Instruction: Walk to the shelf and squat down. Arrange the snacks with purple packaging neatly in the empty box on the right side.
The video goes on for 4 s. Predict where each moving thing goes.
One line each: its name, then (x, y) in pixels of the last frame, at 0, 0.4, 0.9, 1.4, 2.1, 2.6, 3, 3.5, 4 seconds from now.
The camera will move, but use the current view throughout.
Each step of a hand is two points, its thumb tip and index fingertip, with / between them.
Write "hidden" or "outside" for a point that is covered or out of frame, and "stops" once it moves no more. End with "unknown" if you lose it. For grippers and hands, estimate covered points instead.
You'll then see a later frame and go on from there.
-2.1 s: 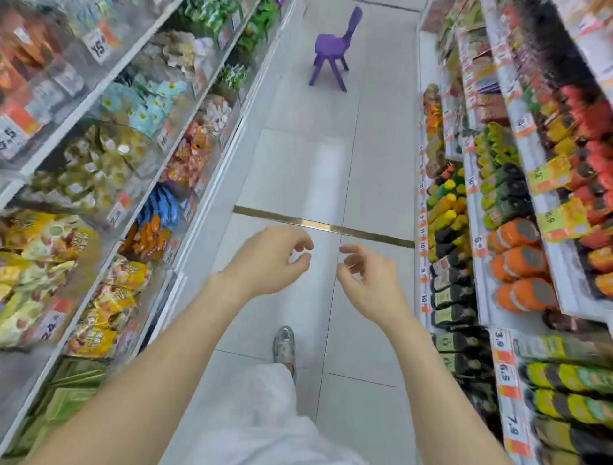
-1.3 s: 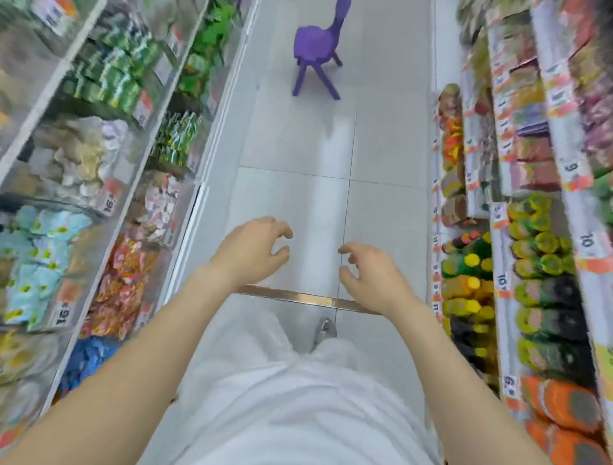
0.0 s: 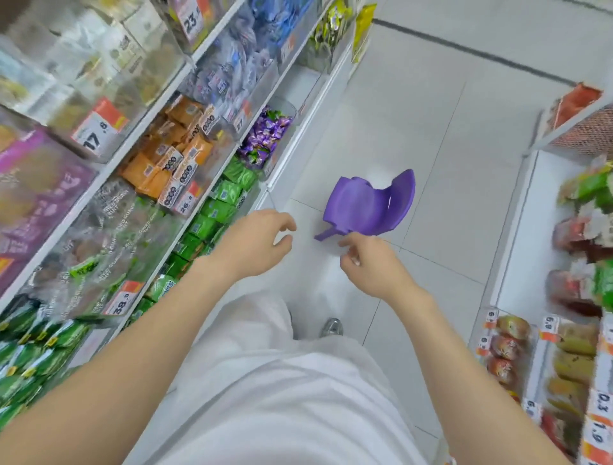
left hand: (288, 237)/(292, 231) (262, 106)/(267, 109) (263, 34)/(266, 43) (295, 13)/(297, 24) (299, 87)/(299, 90) (279, 117)/(276, 113) (280, 124)/(278, 119) (287, 136)/(278, 131) (280, 150)/(277, 144)
right hand: (347, 257)/(342, 246) (320, 120)/(315, 117) (300, 35)/(294, 37) (316, 18)/(310, 23) (317, 77)/(311, 83) (285, 107)/(284, 109) (287, 118)/(285, 120) (296, 119)/(289, 122) (296, 121)/(286, 126)

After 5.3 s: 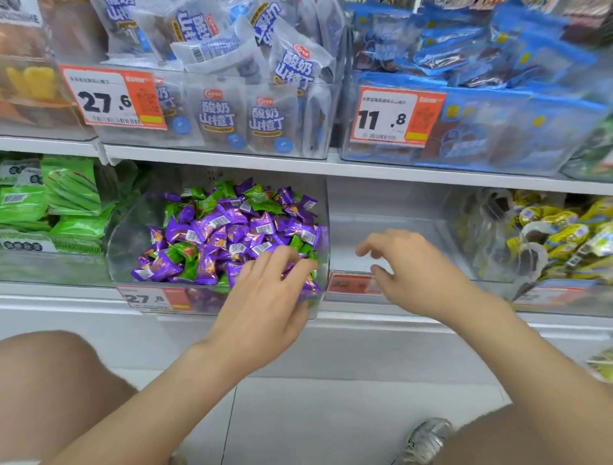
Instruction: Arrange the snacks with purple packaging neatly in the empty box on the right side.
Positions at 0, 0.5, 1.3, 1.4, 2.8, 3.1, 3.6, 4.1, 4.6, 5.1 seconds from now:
empty clear plastic bin: (407, 244) (420, 245) (422, 261) stops
purple snack packet: hidden hidden hidden hidden (309, 216) (363, 232) (350, 233) (339, 226) (339, 223) (339, 218)
purple snack packet: hidden hidden hidden hidden (267, 236) (293, 228) (317, 208) (318, 215) (325, 208) (356, 226)
left hand: (300, 301)/(309, 270) (335, 284)/(331, 237) (272, 308)/(280, 296) (282, 299)/(283, 293) (275, 240)/(260, 252) (297, 228)/(299, 229) (311, 204)/(311, 203) (312, 219)/(317, 214) (318, 209)/(322, 203) (336, 227)/(324, 214)
right hand: (377, 268)/(359, 255) (432, 279)/(393, 268) (320, 265)/(330, 247) (320, 258)/(329, 252) (310, 219)/(301, 218) (356, 229)/(358, 220) (352, 238)/(350, 225) (351, 227)/(350, 222) (347, 213)/(336, 207) (357, 238)/(360, 234)

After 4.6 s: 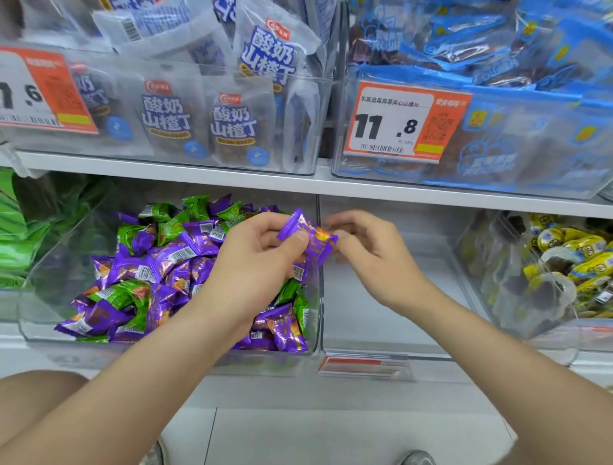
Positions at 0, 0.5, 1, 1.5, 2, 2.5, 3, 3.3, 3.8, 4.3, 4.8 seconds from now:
purple snack packet: (309, 237) (350, 253) (334, 247) stops
purple snack packet: hidden hidden hidden (279, 262) (279, 262) (266, 258) (285, 257) (359, 256) (338, 257) (331, 259) (331, 259)
purple snack packet: hidden hidden hidden hidden hidden (216, 287) (268, 263) (270, 258) (273, 257) (276, 256) (354, 257)
left hand: (302, 235)/(307, 228) (324, 259)/(310, 238) (324, 258)/(319, 237) (260, 262)/(270, 246) (244, 328)/(235, 283) (227, 285)/(206, 293) (262, 242)/(268, 247) (261, 245)/(269, 249) (297, 285)/(306, 267) (272, 254)/(276, 246) (304, 264)/(306, 258)
right hand: (339, 237)/(324, 229) (349, 262)/(353, 257) (336, 252)/(330, 242) (342, 244)/(333, 241) (301, 282)/(292, 275) (276, 266)/(270, 239) (309, 243)/(291, 239) (359, 246)/(350, 253) (333, 267)/(336, 255) (340, 242)/(337, 241) (341, 263)/(341, 252)

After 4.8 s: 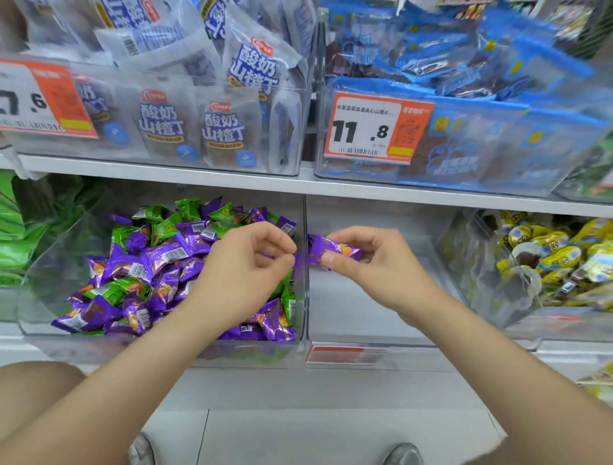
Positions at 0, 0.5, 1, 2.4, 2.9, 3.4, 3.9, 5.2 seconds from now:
purple snack packet: (334, 250) (325, 263) (316, 263) stops
purple snack packet: hidden hidden hidden (303, 242) (354, 253) (325, 274) (320, 270) (320, 270)
purple snack packet: hidden hidden hidden (251, 250) (279, 251) (288, 251) (288, 245) (325, 277)
left hand: (290, 259)/(292, 253) (319, 274)/(305, 249) (285, 275)/(280, 266) (269, 246)/(275, 238) (284, 252)/(279, 241) (292, 249)/(291, 244) (294, 246)/(293, 236) (314, 271)/(307, 245)
right hand: (325, 257)/(324, 248) (323, 278)/(321, 262) (328, 249)/(324, 245) (293, 261)/(315, 231) (350, 256)/(350, 256) (327, 283)/(325, 273) (331, 228)/(321, 236) (322, 284)/(327, 265)

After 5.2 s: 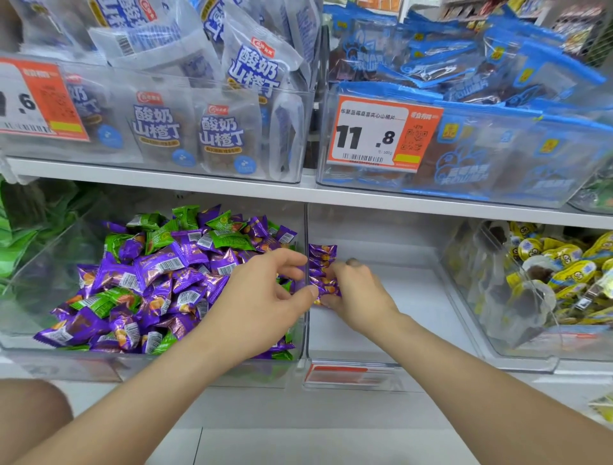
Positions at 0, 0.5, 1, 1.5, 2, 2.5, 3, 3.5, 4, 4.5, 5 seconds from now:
purple snack packet: hidden hidden hidden (249, 253) (295, 241) (347, 249) (328, 303) (324, 297) (328, 297) (320, 305) (320, 305)
purple snack packet: hidden hidden hidden hidden (241, 253) (277, 257) (281, 265) (280, 268) (283, 268) (316, 275) (350, 278)
left hand: (314, 283)/(308, 255) (281, 273)/(289, 263) (234, 279)/(225, 251) (219, 263)/(223, 252) (243, 254)/(233, 250) (285, 267)/(297, 252) (293, 262)/(292, 252) (291, 265)/(292, 258) (296, 266)/(292, 253) (312, 283)/(320, 265) (305, 285)/(304, 264)
right hand: (323, 296)/(328, 276) (338, 270)/(336, 265) (266, 260)/(265, 238) (242, 265)/(244, 248) (289, 249)/(277, 229) (337, 251)/(338, 251) (317, 316)/(327, 306) (313, 309)/(325, 277) (317, 307)/(326, 289) (323, 250)/(303, 267) (343, 291)/(344, 274)

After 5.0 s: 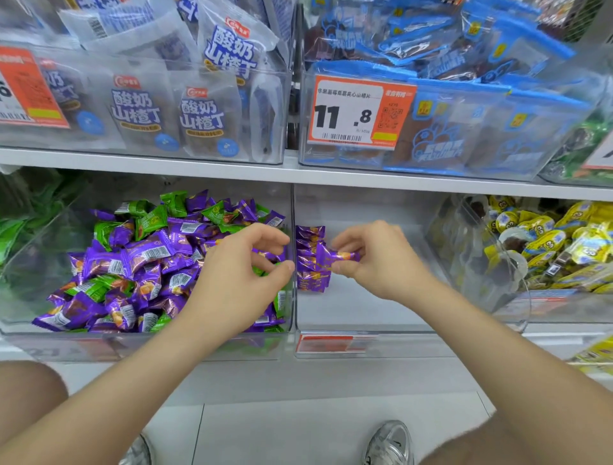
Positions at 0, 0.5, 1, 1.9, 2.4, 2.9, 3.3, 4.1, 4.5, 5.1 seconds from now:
purple snack packet: (336, 256) (312, 285) (307, 291) stops
purple snack packet: hidden hidden hidden (256, 247) (295, 245) (336, 275) (315, 304) stops
purple snack packet: hidden hidden hidden hidden hidden (239, 252) (273, 254) (299, 256) (334, 301) (316, 317)
left hand: (292, 263)/(290, 243) (290, 270)/(294, 249) (201, 269)/(216, 261) (225, 252)/(221, 243) (231, 256)/(224, 251) (252, 257)/(245, 245) (275, 253)/(276, 248) (293, 266)/(300, 251) (297, 282)/(300, 258) (297, 286)/(306, 267)
right hand: (330, 269)/(330, 252) (311, 288)/(310, 277) (304, 248)/(296, 242) (267, 245)/(250, 240) (302, 231)/(290, 241) (332, 281)/(331, 277) (321, 301)/(318, 294) (307, 241)/(290, 257) (334, 302)/(335, 287) (317, 320)/(323, 301)

